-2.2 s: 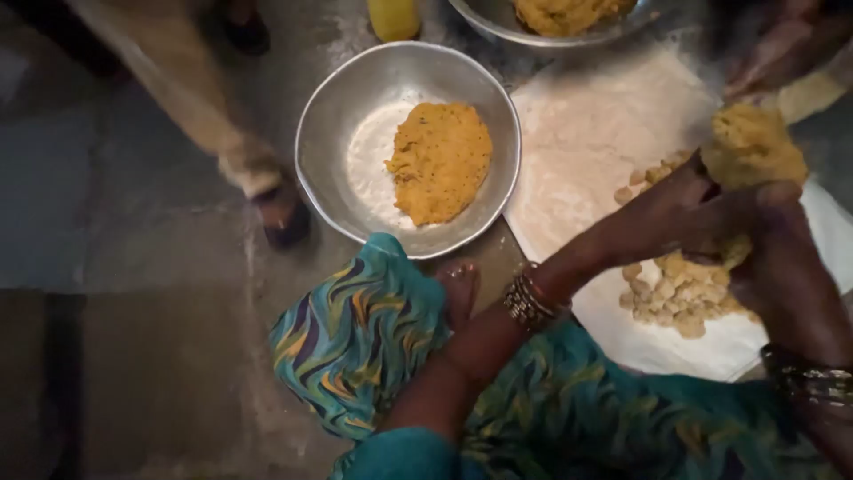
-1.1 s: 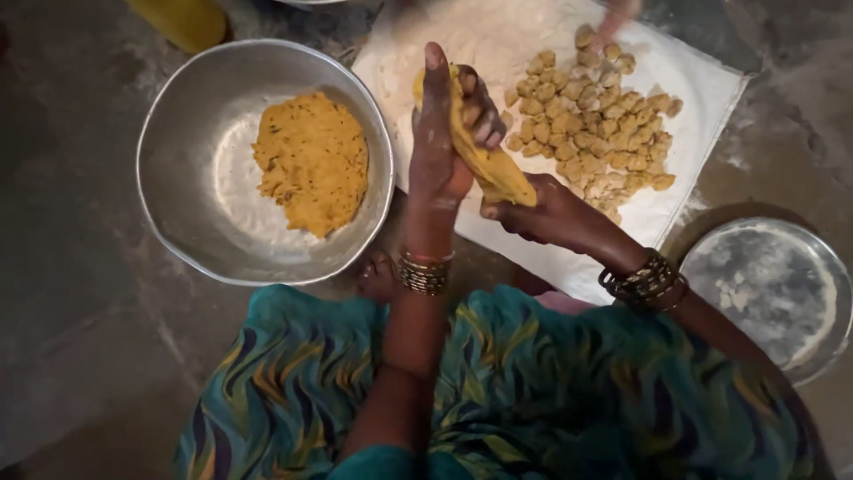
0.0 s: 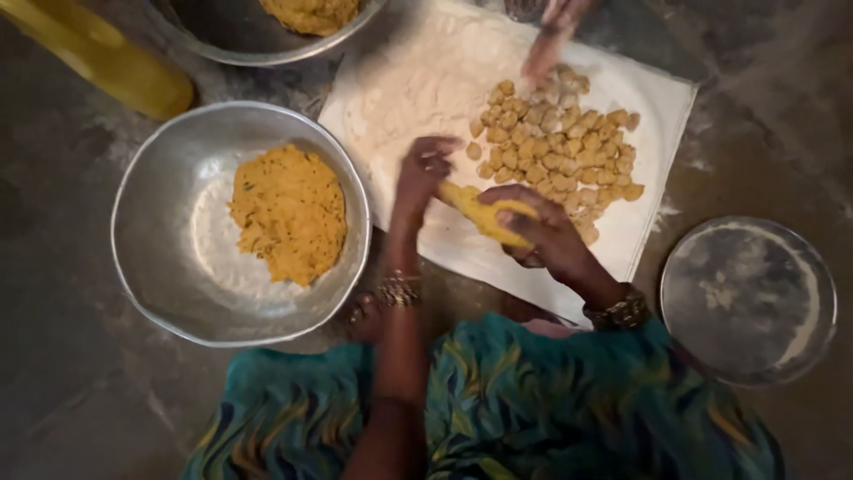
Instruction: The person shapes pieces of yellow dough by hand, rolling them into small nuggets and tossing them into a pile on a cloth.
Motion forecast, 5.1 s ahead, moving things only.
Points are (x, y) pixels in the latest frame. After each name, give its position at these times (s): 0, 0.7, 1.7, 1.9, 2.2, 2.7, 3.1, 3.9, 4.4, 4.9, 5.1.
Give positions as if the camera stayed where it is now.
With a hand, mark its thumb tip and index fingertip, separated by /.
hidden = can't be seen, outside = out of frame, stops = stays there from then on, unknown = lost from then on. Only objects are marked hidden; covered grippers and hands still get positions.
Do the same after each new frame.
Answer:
yellow dough log: (488, 213) (495, 176) (458, 193) (471, 193) (468, 203) (448, 173) (459, 179) stops
left hand: (437, 140)/(453, 139) (516, 154)/(517, 161) (393, 125)/(442, 154) (443, 124)/(445, 105) (438, 118)/(442, 151) (450, 144)/(446, 136) (553, 168)/(543, 141) (505, 189)/(496, 181) (438, 147)/(444, 129) (562, 141)/(564, 122) (548, 163)/(543, 148)
right hand: (498, 214)/(480, 198) (492, 229)/(496, 218) (467, 248)/(470, 257) (465, 257)/(454, 246) (470, 247)/(459, 220) (497, 253)/(505, 222) (525, 222)/(542, 177) (574, 266)/(586, 238) (581, 251)/(608, 231) (616, 242)/(628, 229) (607, 245)/(619, 228)

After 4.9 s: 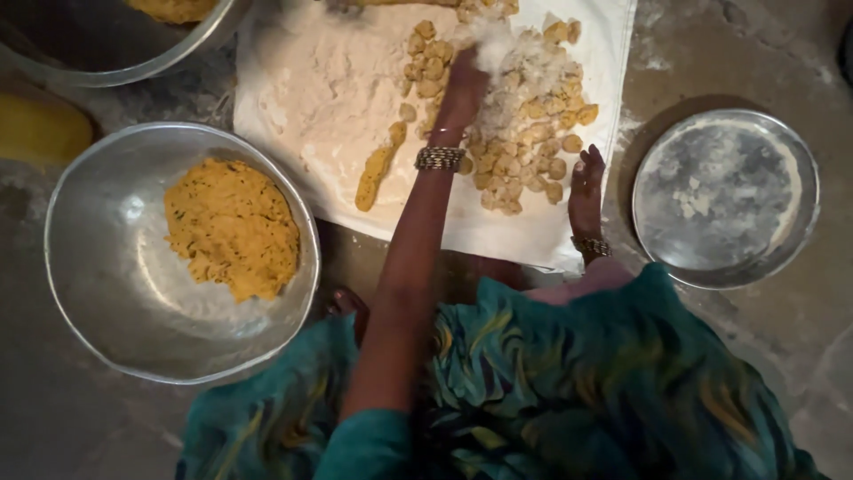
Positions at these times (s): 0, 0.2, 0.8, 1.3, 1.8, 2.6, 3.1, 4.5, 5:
yellow dough log: (377, 167) (377, 167) (383, 186) (387, 201) (433, 171) (402, 197) (388, 202) (362, 224) (346, 222)
left hand: (493, 65)/(490, 40) (486, 93)/(477, 77) (374, 150)/(347, 122) (449, 181)/(421, 154) (439, 166)/(429, 147) (411, 146)/(407, 125) (414, 143)/(390, 128) (355, 164)/(339, 127) (312, 162)/(322, 135)
right hand: (580, 163)/(592, 144) (571, 170)/(581, 146) (548, 182)/(553, 160) (545, 168)/(545, 150) (474, 164)/(463, 143) (443, 211)/(443, 217) (419, 208)/(437, 224) (408, 243)/(413, 230) (418, 227)/(426, 219)

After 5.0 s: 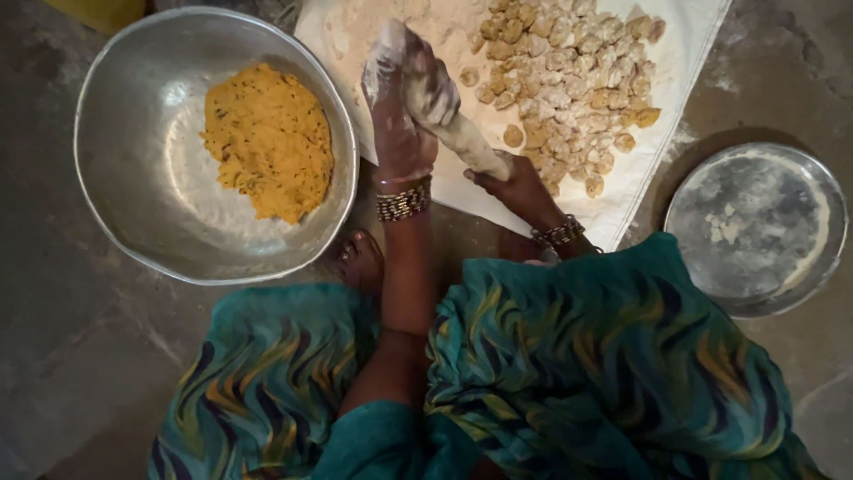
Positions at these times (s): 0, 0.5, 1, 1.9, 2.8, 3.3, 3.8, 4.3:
yellow dough log: (456, 129) (534, 129) (563, 143) (547, 144) (565, 144) (543, 139) (578, 189) (572, 144)
left hand: (404, 74)/(420, 50) (501, 118)/(510, 70) (550, 150)/(560, 125) (539, 154)/(549, 130) (569, 154)/(572, 127) (549, 156)/(553, 135) (576, 159)/(577, 146) (570, 151)/(570, 129)
right hand: (471, 177)/(477, 173) (526, 161)/(547, 124) (546, 161)/(572, 128) (573, 161)/(570, 147) (556, 162)/(576, 136) (562, 165)/(566, 146) (574, 155)/(585, 119) (559, 155)/(581, 133)

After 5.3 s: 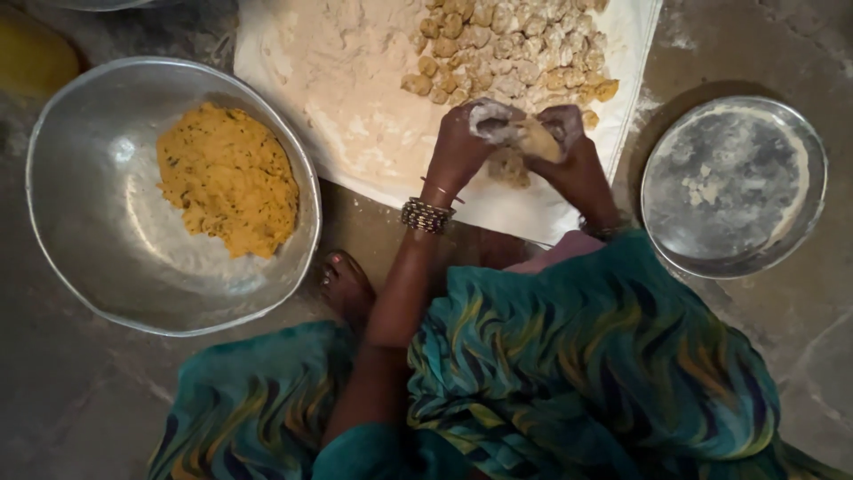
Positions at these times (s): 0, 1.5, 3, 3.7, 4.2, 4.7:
yellow dough log: (536, 139) (557, 165) (567, 147) (547, 134) (524, 142) (511, 145)
left hand: (523, 134)/(518, 117) (542, 161)/(550, 125) (472, 125)/(478, 92) (469, 118)/(453, 89) (528, 158)/(523, 123) (510, 163)/(513, 140)
right hand: (524, 159)/(544, 119) (583, 107)/(540, 111) (574, 123)/(574, 109) (538, 154)/(559, 121) (523, 158)/(532, 129) (534, 164)/(530, 148)

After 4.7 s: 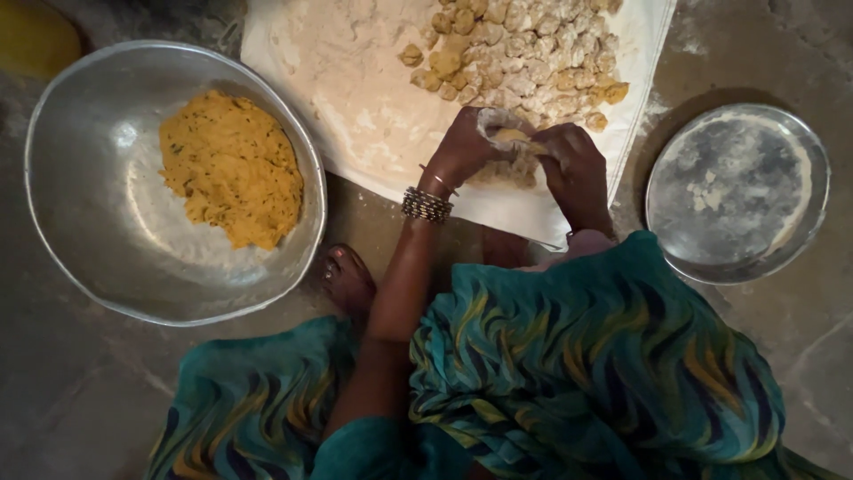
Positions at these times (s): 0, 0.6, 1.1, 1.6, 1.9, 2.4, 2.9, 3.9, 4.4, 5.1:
yellow dough log: (520, 139) (549, 131) (528, 124) (600, 119) (561, 136) (549, 125) (526, 128) (622, 156) hidden hidden
left hand: (518, 156)/(522, 133) (538, 139)/(535, 107) (534, 142)/(533, 117) (521, 145)/(524, 120) (549, 145)/(555, 114) (535, 133)/(536, 99) (541, 141)/(539, 113) (523, 154)/(541, 141) (480, 95)/(478, 72) (197, 275)/(209, 278)
right hand: (542, 159)/(539, 143) (538, 147)/(558, 118) (541, 143)/(549, 120) (585, 117)/(597, 102) (576, 110)/(558, 93) (547, 144)/(562, 115) (542, 143)/(541, 123) (613, 158)/(606, 151) (548, 109)/(540, 83) (223, 248)/(203, 235)

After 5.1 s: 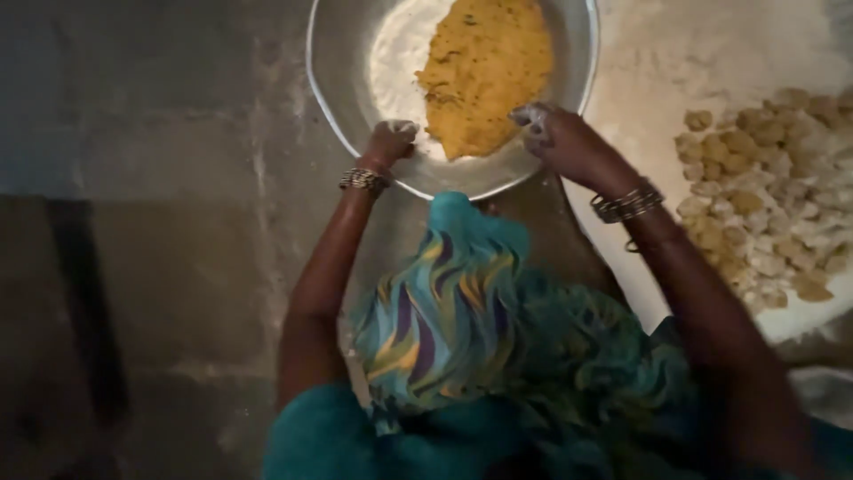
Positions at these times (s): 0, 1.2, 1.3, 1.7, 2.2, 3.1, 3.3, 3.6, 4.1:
large handful of yellow dough: hidden (489, 187) (523, 176) (630, 105) outside outside outside outside outside
left hand: (423, 125)/(419, 134) (463, 207)/(483, 169) (487, 183)/(510, 166) (601, 55)/(635, 19) unknown
right hand: (528, 143)/(518, 116) (452, 123)/(444, 84) (454, 127)/(448, 85) (764, 50)/outside outside outside outside (818, 291)/(802, 262) outside

